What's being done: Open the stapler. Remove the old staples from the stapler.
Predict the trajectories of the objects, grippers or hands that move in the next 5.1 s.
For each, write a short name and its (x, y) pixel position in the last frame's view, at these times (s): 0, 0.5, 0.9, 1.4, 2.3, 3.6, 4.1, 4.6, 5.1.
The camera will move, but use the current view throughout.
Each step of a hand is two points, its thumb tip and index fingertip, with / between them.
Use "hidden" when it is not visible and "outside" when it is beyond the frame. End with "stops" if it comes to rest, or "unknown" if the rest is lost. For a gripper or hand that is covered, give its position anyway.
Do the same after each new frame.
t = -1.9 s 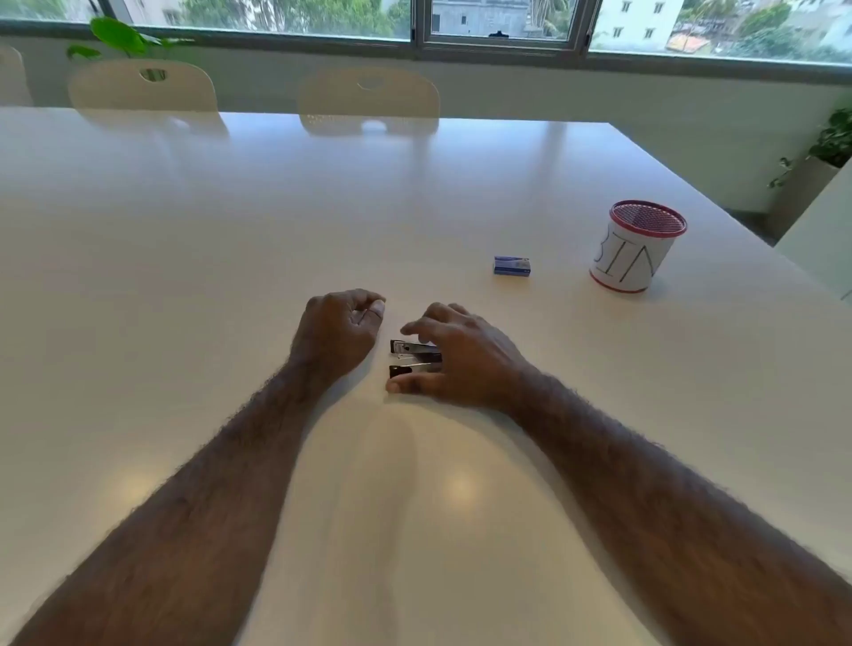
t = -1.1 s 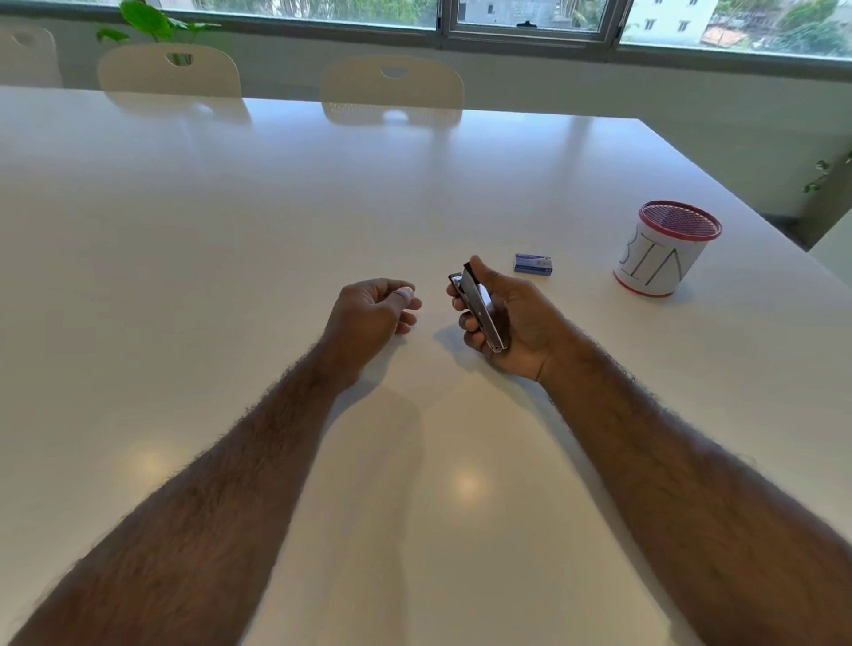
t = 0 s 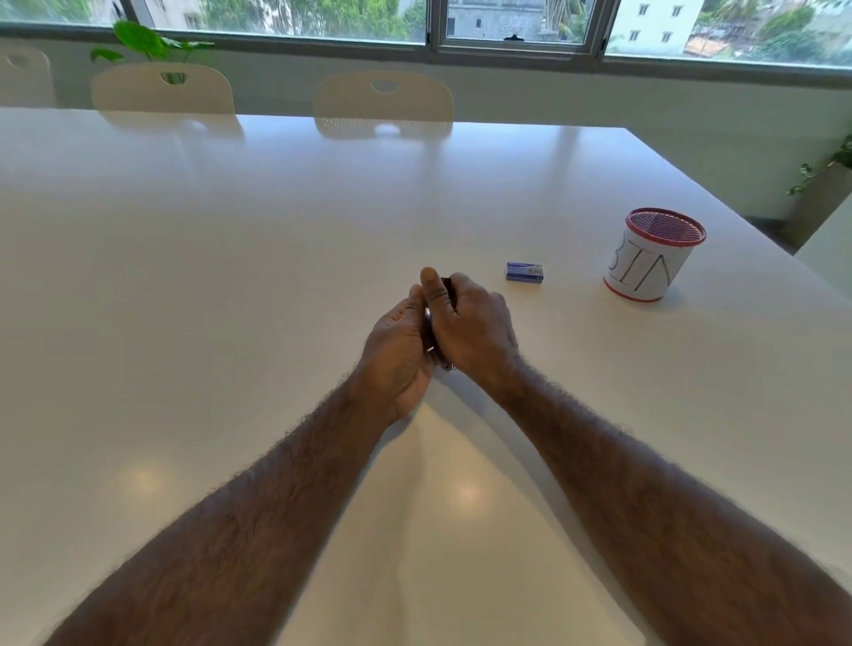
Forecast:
black and silver stapler: (435, 326) (446, 296) (430, 314) (425, 319) (374, 364) (389, 370) (389, 372) (385, 371) (391, 374)
left hand: (419, 288)/(456, 296) (418, 290)/(455, 292) (412, 294)/(453, 301) (375, 280)/(415, 284) (361, 286)/(395, 295) (384, 282)/(412, 299) (388, 283)/(413, 300) (378, 288)/(406, 306) (389, 284)/(415, 300)
right hand: (428, 268)/(438, 303) (426, 269)/(425, 305) (437, 266)/(437, 308) (461, 252)/(449, 283) (367, 384)/(392, 369) (394, 325)/(389, 307) (393, 320)/(395, 311) (382, 340)/(381, 335) (408, 311)/(401, 294)

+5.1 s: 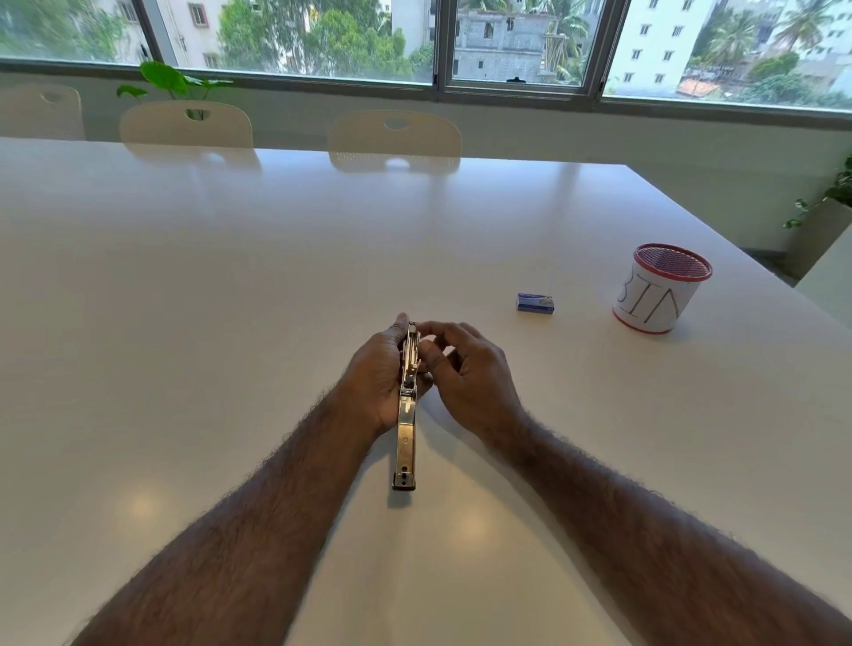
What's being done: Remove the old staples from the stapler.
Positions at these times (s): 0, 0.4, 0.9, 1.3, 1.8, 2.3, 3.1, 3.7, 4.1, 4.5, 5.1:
black and silver stapler: (407, 402) (409, 403) (406, 404) (406, 402) (402, 406) (423, 392) (435, 301) (446, 328) (443, 340) (441, 340) (452, 334)
left hand: (408, 314)/(432, 330) (413, 316)/(435, 331) (411, 316)/(429, 332) (412, 317)/(429, 339) (442, 315)/(426, 338) (457, 324)/(432, 346) (401, 264)/(399, 273) (413, 330)/(414, 318) (410, 345)/(410, 335) (409, 347)/(406, 319) (403, 339)/(416, 341)
right hand: (426, 341)/(419, 324) (422, 351)/(411, 327) (416, 361)/(413, 335) (423, 362)/(423, 349) (438, 388)/(410, 374) (433, 390)/(428, 382) (451, 318)/(448, 329) (468, 337)/(469, 329) (463, 346)/(461, 339) (451, 369)/(447, 367) (444, 364)/(438, 367)

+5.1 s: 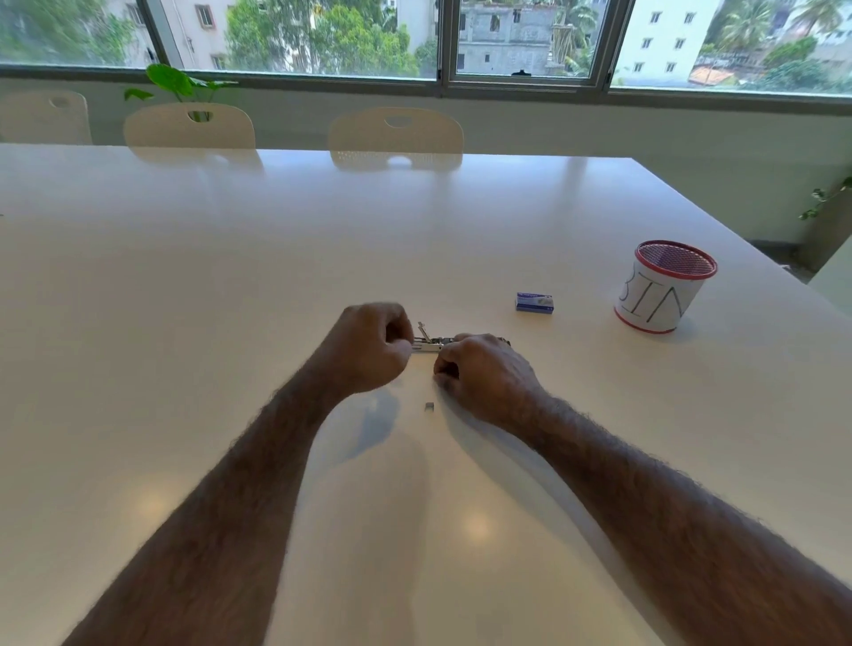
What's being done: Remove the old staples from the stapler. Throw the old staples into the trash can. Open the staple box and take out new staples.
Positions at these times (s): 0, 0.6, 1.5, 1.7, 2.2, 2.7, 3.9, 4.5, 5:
small blue staple box: (534, 304) (534, 304) hidden hidden hidden (543, 308) (488, 386) stops
left hand: (396, 342)/(408, 344) (427, 404)/(431, 405) (635, 252)/(629, 245) (664, 243)/(666, 234) (647, 229)/(648, 224) (542, 313)/(549, 305) (487, 395)/(497, 374) stops
right hand: (439, 367)/(433, 370) (439, 369)/(437, 367) (689, 227)/(684, 229) (702, 235)/(696, 235) (700, 227)/(700, 225) (614, 275)/(610, 274) (529, 383)/(531, 378) (535, 374)/(531, 372) (539, 381)/(538, 378)

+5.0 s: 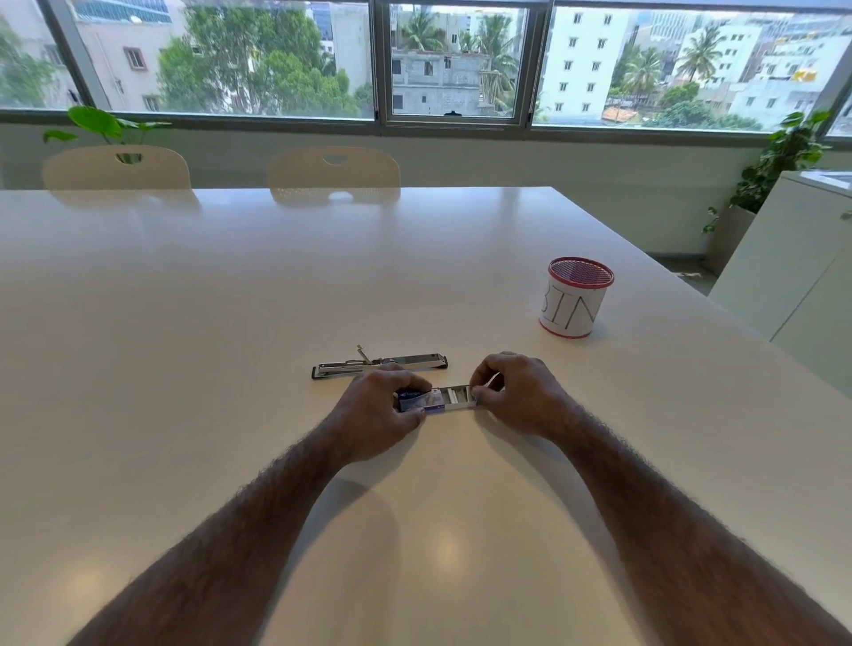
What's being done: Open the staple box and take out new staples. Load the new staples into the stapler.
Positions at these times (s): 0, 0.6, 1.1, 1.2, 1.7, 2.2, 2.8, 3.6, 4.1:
small blue staple box: (434, 400) (436, 400) (437, 399) (437, 400) (437, 400) (436, 400) (449, 393) (467, 324) (465, 316)
strip of new staples: hidden hidden (478, 378) (489, 363) hidden hidden hidden hidden hidden
left hand: (424, 407)/(431, 385) (424, 407)/(431, 384) (424, 408)/(432, 385) (424, 407)/(432, 386) (422, 408)/(432, 387) (422, 408)/(431, 388) (453, 400)/(456, 377) (461, 326)/(466, 319) (462, 319)/(463, 293)
right hand: (473, 389)/(472, 387) (470, 393)/(473, 386) (485, 376)/(488, 374) (497, 362)/(492, 358) (492, 382)/(496, 388) (466, 388)/(478, 404) (466, 382)/(472, 393) (480, 331)/(483, 329) (496, 343)/(494, 328)

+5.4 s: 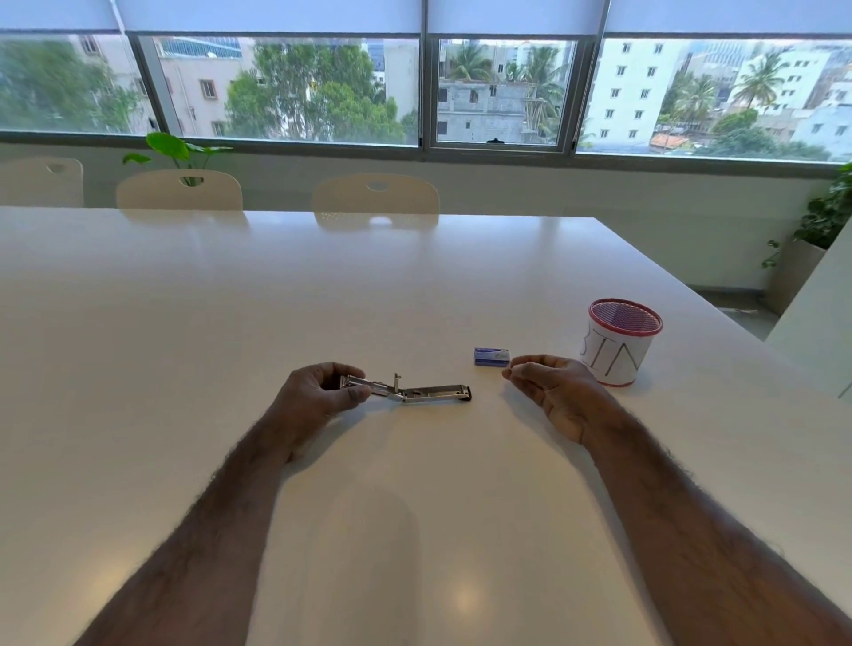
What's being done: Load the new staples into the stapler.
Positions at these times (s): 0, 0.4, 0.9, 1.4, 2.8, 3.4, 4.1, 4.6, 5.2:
black and silver stapler: (405, 392) (394, 385) (374, 371) (366, 358) (371, 390) (376, 404) (380, 455) stops
strip of new staples: (507, 372) (473, 408) (445, 435) hidden hidden hidden (393, 401) (385, 387) (386, 383)
left hand: (366, 393)/(364, 380) (342, 366)/(343, 359) (323, 351)/(325, 352) (314, 347)/(317, 352) (325, 350)/(339, 358) (341, 353)/(359, 361) (382, 368)/(397, 385) (379, 367)/(406, 380) (382, 368)/(408, 380)
right hand: (514, 372)/(512, 365) (513, 373)/(509, 376) (450, 428)/(463, 422) (437, 435)/(438, 423) (443, 414)/(439, 407) (453, 405)/(457, 386) (390, 398)/(388, 378) (385, 409)/(386, 387) (390, 415)/(389, 393)

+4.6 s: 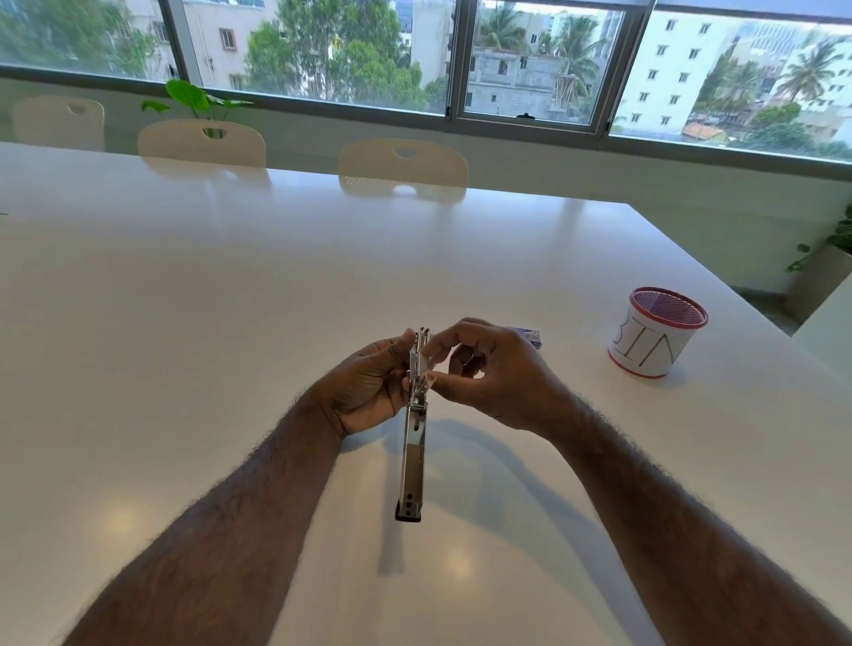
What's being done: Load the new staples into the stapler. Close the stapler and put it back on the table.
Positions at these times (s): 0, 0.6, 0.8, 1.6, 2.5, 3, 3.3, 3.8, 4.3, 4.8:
black and silver stapler: (415, 421) (418, 424) (422, 423) (423, 421) (418, 418) (421, 412) (421, 413) (419, 396) (410, 364) (436, 389)
strip of new staples: (423, 357) (423, 353) (423, 351) (423, 351) (421, 350) (416, 344) (417, 346) (407, 334) (396, 329) hidden
left hand: (419, 336)/(443, 352) (419, 338)/(444, 352) (417, 338)/(442, 351) (421, 338)/(442, 353) (420, 338)/(443, 351) (414, 334)/(436, 346) (415, 337)/(434, 347) (400, 325)/(425, 335) (395, 317)/(417, 323) (445, 346)/(461, 367)
right hand: (424, 379)/(426, 357) (428, 386)/(427, 363) (428, 382)/(426, 359) (430, 379)/(430, 361) (466, 372)/(428, 353) (443, 356)/(442, 337) (433, 369)/(426, 348) (451, 390)/(432, 319) (431, 370)/(420, 334) (450, 343)/(425, 347)

